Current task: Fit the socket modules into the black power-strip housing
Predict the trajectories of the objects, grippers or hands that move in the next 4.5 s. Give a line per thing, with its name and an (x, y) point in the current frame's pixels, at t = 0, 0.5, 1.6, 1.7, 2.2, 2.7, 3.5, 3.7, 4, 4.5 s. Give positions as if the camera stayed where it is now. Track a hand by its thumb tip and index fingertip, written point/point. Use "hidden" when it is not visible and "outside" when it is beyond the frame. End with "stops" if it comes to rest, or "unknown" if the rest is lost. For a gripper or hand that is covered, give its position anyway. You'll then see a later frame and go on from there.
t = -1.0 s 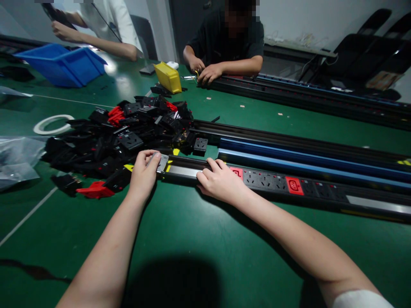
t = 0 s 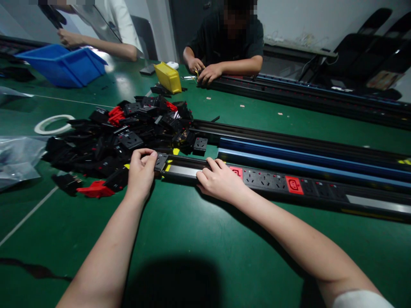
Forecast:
black socket module: (160, 163) (161, 162) (168, 165) (171, 165) (193, 168) (199, 173) (207, 171) (206, 172) (205, 173) hidden
left hand: (157, 154)/(153, 154) (158, 154)/(155, 154) (170, 160)/(160, 159) (173, 161)/(163, 163) (185, 170)/(186, 164) (183, 171)/(187, 169) (171, 158)/(175, 162) (170, 158)/(174, 161) (167, 157)/(171, 159) (162, 154)/(164, 155)
right hand: (200, 182)/(203, 179) (199, 181)/(196, 169) (202, 184)/(200, 156) (204, 184)/(200, 156) (204, 184)/(200, 157) (203, 184)/(188, 164) (202, 184)/(193, 156) (202, 184)/(193, 161) (202, 184)/(193, 171) (201, 184)/(196, 176)

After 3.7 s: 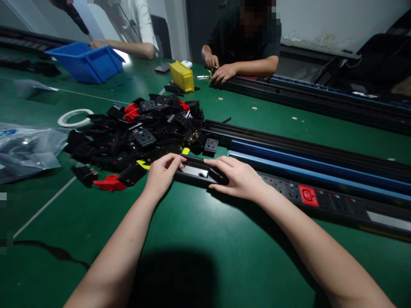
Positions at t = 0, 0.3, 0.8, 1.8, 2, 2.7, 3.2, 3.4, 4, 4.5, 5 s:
black socket module: hidden hidden hidden (162, 155) (166, 156) (168, 155) (167, 152) (162, 153) (160, 155) (169, 157) (171, 160)
left hand: (182, 158)/(185, 161) (178, 156)/(182, 159) (174, 153)/(176, 154) (171, 158)/(165, 144) (175, 160)/(165, 144) (174, 158)/(165, 150) (173, 156)/(167, 153) (171, 154)/(164, 150) (158, 151)/(151, 148) (166, 150)/(167, 146) (165, 151)/(171, 150)
right hand: (212, 186)/(205, 162) (212, 187)/(203, 172) (211, 186)/(206, 178) (211, 186)/(210, 180) stops

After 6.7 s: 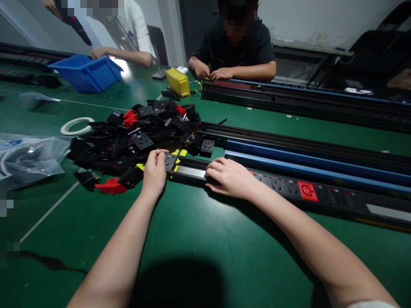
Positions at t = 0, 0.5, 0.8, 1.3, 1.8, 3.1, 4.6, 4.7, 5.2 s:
black socket module: (170, 161) (171, 161) (173, 163) (174, 164) (174, 164) (181, 166) (205, 171) stops
left hand: (163, 153)/(168, 153) (163, 153)/(168, 153) (167, 154)/(175, 154) (170, 153)/(176, 152) (173, 156)/(177, 151) (179, 160)/(173, 166) (182, 161)/(186, 166) stops
right hand: (207, 184)/(209, 179) (207, 184)/(209, 179) (207, 184)/(209, 178) (207, 184)/(209, 179) (208, 184)/(208, 179) (208, 184)/(200, 163) (212, 168)/(196, 159) (212, 172)/(198, 162) (208, 191)/(194, 171)

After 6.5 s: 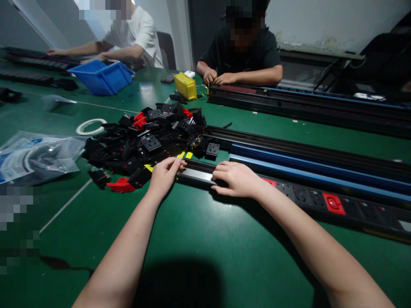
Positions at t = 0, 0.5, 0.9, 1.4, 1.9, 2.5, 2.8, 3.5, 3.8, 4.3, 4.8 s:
black socket module: hidden hidden (167, 162) (162, 159) (164, 160) (165, 162) (165, 160) (167, 159) (173, 158) stops
left hand: (181, 160)/(185, 164) (178, 159)/(183, 163) (175, 157)/(177, 157) (170, 158)/(162, 150) (171, 159)/(169, 153) (169, 163)/(172, 163) (167, 163)/(163, 155) (169, 163)/(161, 155) (173, 161)/(167, 159) (174, 161)/(168, 159) (166, 160)/(164, 158)

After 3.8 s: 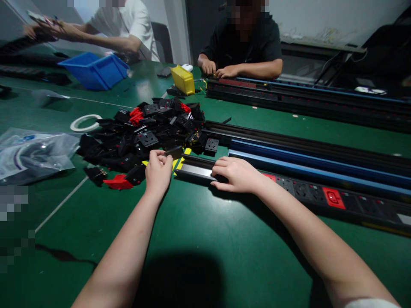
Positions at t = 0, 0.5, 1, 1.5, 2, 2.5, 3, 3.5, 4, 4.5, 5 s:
black socket module: (171, 154) (172, 153) (171, 155) (160, 158) (164, 158) (173, 159) (175, 160) (176, 161) (175, 161) (174, 161) (181, 162)
left hand: (171, 157)/(165, 155) (172, 157)/(166, 156) (163, 157)/(162, 154) (153, 152)/(152, 151) (163, 151)/(159, 148) (172, 150)/(173, 147) (168, 149)/(174, 151) (170, 150)/(174, 152) (164, 148)/(173, 153) (167, 148)/(174, 152) (176, 152)/(183, 148)

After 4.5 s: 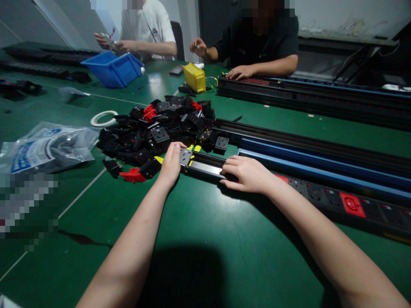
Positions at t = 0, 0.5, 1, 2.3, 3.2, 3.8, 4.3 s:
black socket module: (185, 157) (191, 159) (197, 160) (216, 169) stops
left hand: (178, 144)/(185, 149) (187, 149)/(194, 146) (193, 154)/(196, 144) (204, 167)/(209, 168) (199, 159)/(202, 159) (198, 155)/(199, 158) (198, 156)/(199, 158)
right hand: (222, 182)/(224, 178) (222, 182)/(224, 178) (222, 182)/(218, 165) (223, 182)/(214, 159) (222, 182)/(211, 163) (222, 182)/(208, 166) (222, 183)/(210, 169)

